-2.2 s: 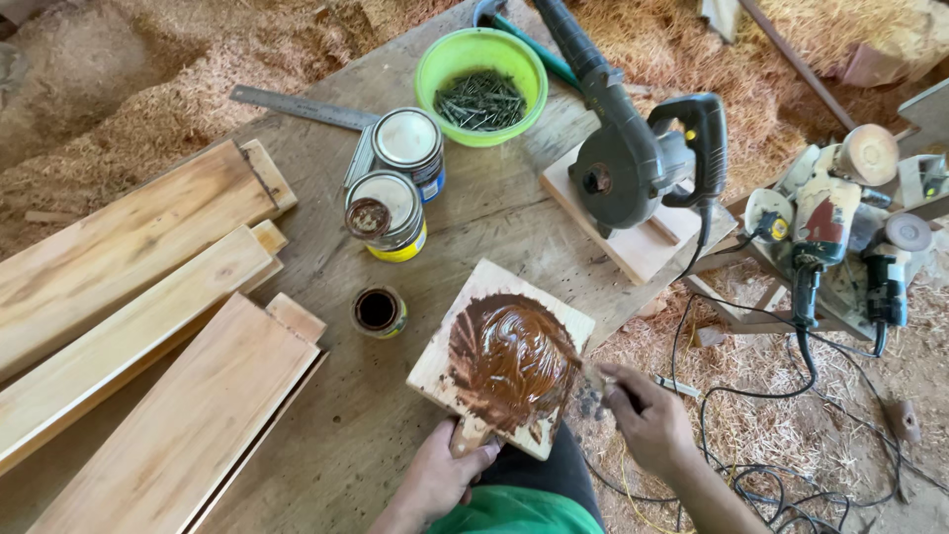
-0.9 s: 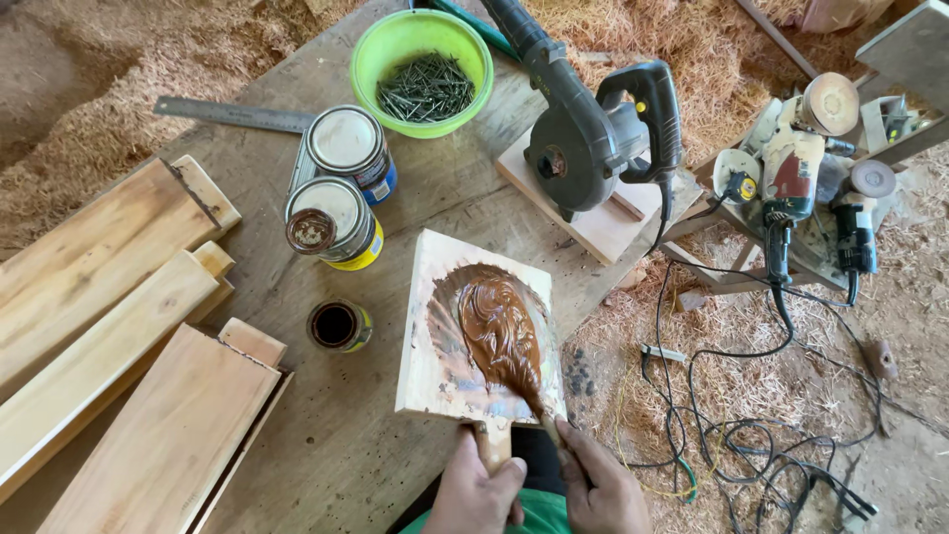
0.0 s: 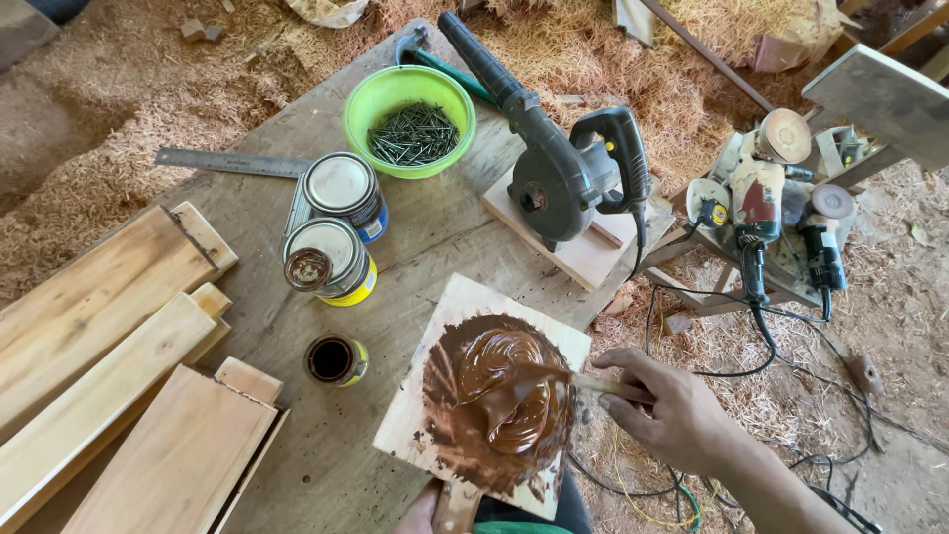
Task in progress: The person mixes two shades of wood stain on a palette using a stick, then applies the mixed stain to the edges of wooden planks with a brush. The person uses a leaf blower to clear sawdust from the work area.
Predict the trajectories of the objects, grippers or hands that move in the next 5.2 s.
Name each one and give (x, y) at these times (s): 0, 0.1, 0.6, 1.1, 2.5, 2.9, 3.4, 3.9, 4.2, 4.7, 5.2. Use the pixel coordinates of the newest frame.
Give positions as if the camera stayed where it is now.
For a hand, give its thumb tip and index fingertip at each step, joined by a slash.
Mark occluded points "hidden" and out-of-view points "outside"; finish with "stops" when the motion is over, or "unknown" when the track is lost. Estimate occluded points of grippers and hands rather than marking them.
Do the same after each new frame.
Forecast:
wooden paddle palette with brown paste: (486, 398) (487, 399) (487, 398) (475, 363) (492, 362) (486, 358) (486, 353) (481, 317) (479, 304) stops
wooden mixing stick: (581, 381) (576, 370) (581, 347) (563, 427) (535, 398) (521, 415) (520, 414) (544, 349) (531, 360) (482, 384) (476, 393)
left hand: (475, 513)/(467, 453) (474, 511)/(466, 451) (468, 502)/(458, 441) (494, 500)/(476, 431) (497, 475)/(492, 441) (487, 468)/(483, 450) (485, 461)/(482, 448) (473, 400)/(439, 375) (444, 426)/(429, 403) (373, 413)/(345, 402) (303, 284)/(299, 283)
right hand: (604, 396)/(596, 372) (605, 389)/(593, 364) (608, 366)/(593, 346) (582, 453)/(577, 423) (565, 433)/(546, 396) (553, 444)/(539, 416) (550, 441)/(540, 420) (561, 382)/(564, 358) (545, 387)/(553, 369) (471, 422)/(488, 412) (496, 403)/(505, 394)

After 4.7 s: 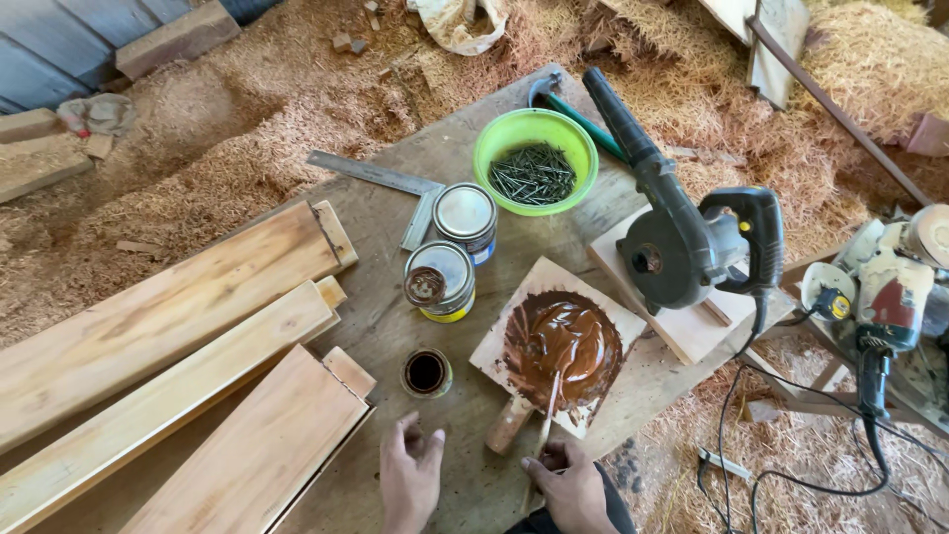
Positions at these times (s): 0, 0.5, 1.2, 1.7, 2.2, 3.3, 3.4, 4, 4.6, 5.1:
small gold can lid: (424, 285) (424, 285) (430, 281) (423, 288) (399, 358) (419, 363) (415, 364) (416, 353) (399, 253) (437, 241)
small can of dark stain: (426, 372) (426, 372) (426, 372) (426, 372) (426, 372) (426, 372) (426, 372) (428, 367) (421, 282) (452, 262)
left hand: (440, 433)/(416, 416) (404, 303)/(399, 300) (419, 299)/(423, 301) (411, 303)/(418, 307) (400, 374)/(395, 380) (432, 395)/(427, 382) (432, 394)/(426, 381) (452, 403)/(436, 341) (448, 294)/(382, 235) (484, 291)/(392, 235)
right hand: (528, 463)/(544, 456) (553, 449)/(562, 441) (573, 446)/(576, 438) (581, 457)/(588, 449) (597, 471)/(602, 464) (609, 470)/(608, 461) (611, 476)/(608, 463) (549, 413)/(550, 398) (496, 219)/(491, 156) (501, 235)/(450, 175)

